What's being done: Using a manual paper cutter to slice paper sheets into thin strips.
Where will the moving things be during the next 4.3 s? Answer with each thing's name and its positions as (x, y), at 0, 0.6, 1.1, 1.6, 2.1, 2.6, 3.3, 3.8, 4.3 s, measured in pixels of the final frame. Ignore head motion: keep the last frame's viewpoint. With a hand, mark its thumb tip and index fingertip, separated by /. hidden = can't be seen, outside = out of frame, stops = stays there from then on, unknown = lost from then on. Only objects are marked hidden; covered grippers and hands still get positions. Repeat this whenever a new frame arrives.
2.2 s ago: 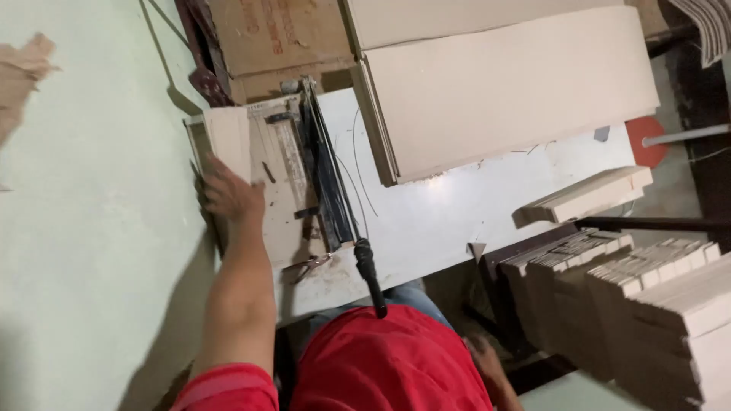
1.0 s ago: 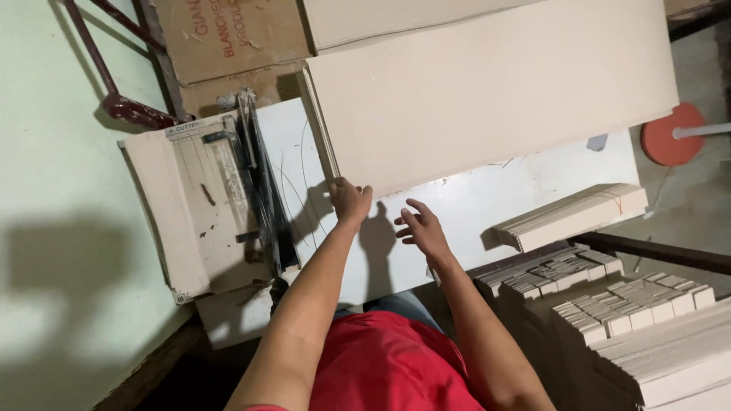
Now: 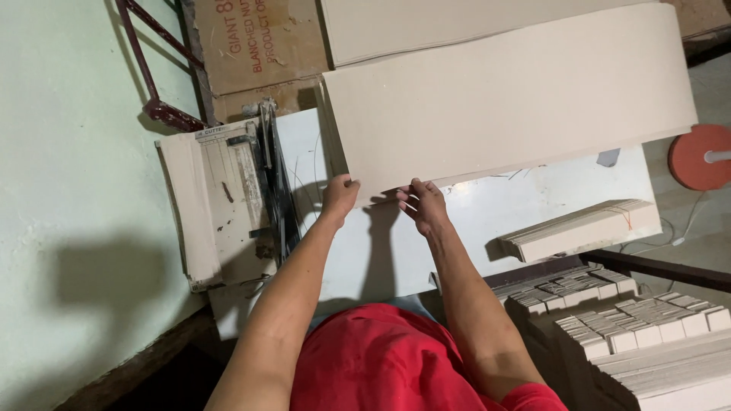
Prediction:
large beige paper sheet: (511, 100) (519, 102) (480, 174) (441, 188) (441, 188) (458, 187) (448, 211) (441, 166) (419, 156)
left hand: (357, 183)/(348, 180) (398, 183)/(397, 174) (230, 279)/(235, 271) (237, 331)/(240, 324) (228, 345)/(229, 340) (233, 323)/(234, 316) (227, 335)/(231, 329) (252, 302)/(258, 295) (281, 225)/(267, 190)
right hand: (414, 180)/(413, 187) (443, 170)/(430, 194) (412, 230)/(421, 237) (369, 262)/(380, 263) (299, 287)/(301, 273) (383, 246)/(392, 254) (382, 265)/(391, 275) (339, 239)/(350, 243) (337, 235)/(339, 242)

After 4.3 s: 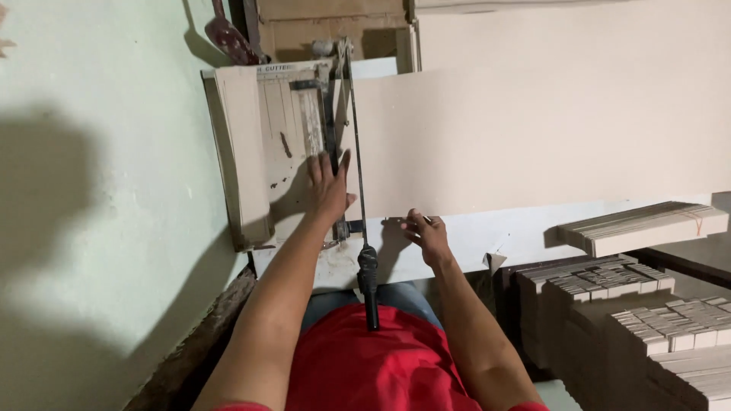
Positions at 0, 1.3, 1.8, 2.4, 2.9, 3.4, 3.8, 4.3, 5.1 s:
large beige paper sheet: (531, 137) (517, 144) (545, 140) (534, 141) (526, 136) (537, 138) (537, 138) (549, 146) (526, 144)
paper cutter blade arm with black handle: (368, 268) (366, 267) (370, 266) (370, 266) (363, 262) (365, 250) (370, 263) (371, 260) (368, 267)
thin beige paper strip: hidden (343, 150) (284, 151) (280, 146) (280, 146) (280, 146) (280, 146) hidden hidden
thin beige paper strip: hidden hidden hidden hidden hidden (344, 140) (347, 144) (289, 152) (278, 146)
left hand: (356, 193)/(344, 151) (358, 182)/(357, 180) (296, 216)/(309, 208) (352, 204)/(342, 162) (341, 211)/(339, 154) (345, 204)/(341, 158) (357, 206)/(351, 203) (308, 214)/(312, 208) (345, 207)/(335, 157)
right hand: (411, 209)/(407, 216) (355, 264)/(371, 235) (451, 199)/(455, 208) (422, 208)/(422, 213) (332, 281)/(368, 232) (361, 268)/(370, 233) (363, 273)/(384, 240) (459, 202)/(459, 211) (361, 243)/(377, 227)

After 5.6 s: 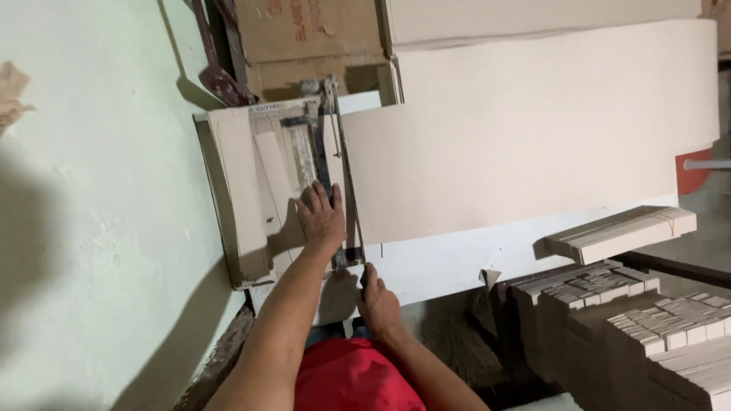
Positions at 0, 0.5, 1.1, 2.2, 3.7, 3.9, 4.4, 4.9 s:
large beige paper sheet: (511, 162) (511, 162) (511, 162) (490, 165) (509, 166) (508, 163) (499, 176) (486, 168)
paper cutter blade arm with black handle: (365, 280) (372, 298) stops
thin beige paper strip: (336, 169) (340, 182) (318, 201) (285, 182) (285, 182) (285, 182) (285, 182) hidden
thin beige paper strip: hidden hidden hidden hidden (320, 192) (317, 186) (317, 227) (291, 181)
left hand: (342, 233)/(333, 186) (331, 207)/(338, 201) (322, 261)/(317, 266) (338, 226)/(330, 187) (320, 248)/(315, 255) (300, 247)/(296, 257) (327, 286)/(324, 295) (303, 225)/(304, 221)
right hand: (359, 292)/(368, 263) (371, 283)/(377, 264) (399, 251)/(394, 247) (417, 235)/(414, 237) (419, 246)/(432, 245) (431, 224)/(435, 231) (427, 246)/(428, 250) (413, 238)/(412, 238)

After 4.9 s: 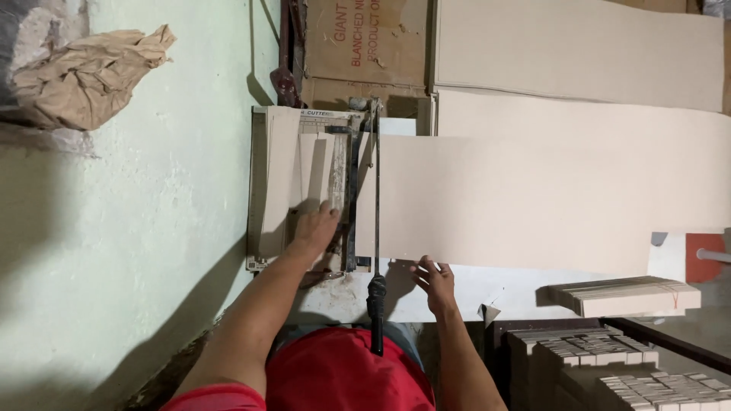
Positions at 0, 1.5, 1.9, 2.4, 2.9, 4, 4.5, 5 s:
large beige paper sheet: (505, 203) (501, 199) (509, 201) (509, 201) (520, 208) (504, 198) (509, 203) (509, 203)
thin beige paper strip: hidden hidden (363, 181) (365, 182) (339, 206) (317, 182) stops
thin beige paper strip: hidden hidden hidden hidden hidden hidden (367, 180) (366, 196)
left hand: (328, 222)/(329, 219) (352, 227)/(358, 189) (354, 229)/(359, 189) (351, 229)/(365, 190) (343, 262)/(337, 265) (352, 233)/(355, 200) (355, 234)/(363, 191) (360, 219)/(364, 224)
right hand: (426, 255)/(424, 256) (366, 286)/(389, 257) (364, 297)/(378, 270) (358, 301)/(380, 271) (449, 253)/(454, 267) (369, 287)/(391, 261) (367, 304)/(379, 273) (394, 275)/(394, 268)

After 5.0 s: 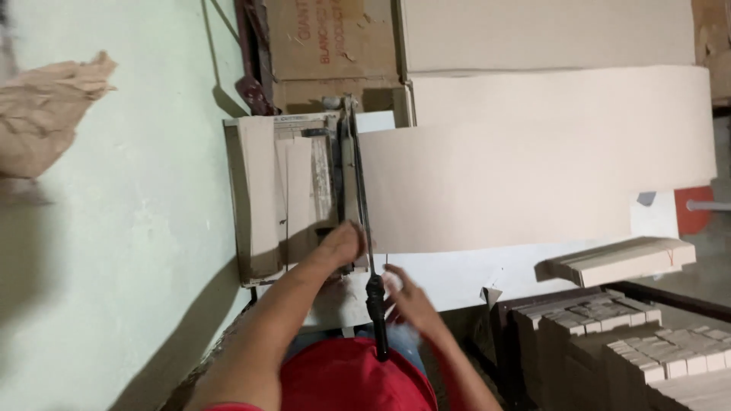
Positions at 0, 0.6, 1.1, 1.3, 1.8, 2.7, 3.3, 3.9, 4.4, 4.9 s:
large beige paper sheet: (496, 186) (489, 189) (482, 181) (487, 180) (487, 182) (469, 182) (467, 182) (475, 184) (483, 187) (471, 188)
thin beige paper strip: (352, 194) (294, 186) (298, 189) (298, 189) (298, 189) hidden hidden hidden hidden hidden
thin beige paper strip: hidden hidden hidden (350, 184) (352, 191) (287, 183) (294, 187) (294, 187) hidden hidden
thin beige paper strip: hidden hidden hidden hidden hidden hidden hidden (349, 184) (306, 196) (300, 184)
left hand: (349, 218)/(353, 223) (319, 233)/(321, 219) (348, 239)/(341, 196) (341, 238)/(347, 191) (342, 211)/(346, 214) (326, 219)/(315, 198) (344, 236)/(343, 191) (346, 235)/(348, 193) (325, 254)/(325, 254) (337, 233)/(336, 212)
right hand: (387, 273)/(388, 264) (423, 247)/(423, 256) (377, 265)/(387, 259) (357, 305)/(374, 270) (380, 282)/(386, 265) (411, 245)/(410, 250) (391, 264)/(392, 264) (356, 306)/(377, 272) (435, 243)/(444, 252) (419, 247)/(416, 258)

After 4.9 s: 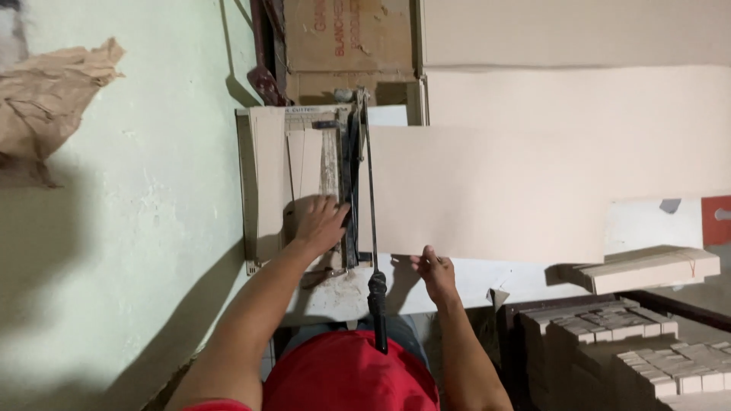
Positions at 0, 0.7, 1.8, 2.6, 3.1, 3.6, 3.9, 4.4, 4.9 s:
large beige paper sheet: (483, 192) (477, 188) (484, 190) (469, 188) (473, 188) (473, 188) (478, 198) (465, 186) (467, 179)
thin beige paper strip: hidden hidden (355, 197) (306, 183) (306, 183) (306, 183) hidden hidden hidden
thin beige paper strip: hidden hidden hidden hidden (358, 179) (357, 193) (299, 188) stops
left hand: (345, 230)/(345, 210) (365, 235)/(359, 192) (367, 245)/(363, 243) (363, 232)/(356, 190) (346, 230)/(355, 187) (368, 244)/(357, 254) (316, 243)/(321, 243) (361, 234)/(355, 190) (355, 236)/(357, 189)
right hand: (427, 248)/(424, 259) (421, 246)/(413, 257) (414, 261)/(418, 261) (415, 245)/(413, 257) (370, 303)/(379, 269) (404, 268)/(397, 266) (454, 245)/(453, 256) (423, 245)/(421, 253) (366, 312)/(381, 272)

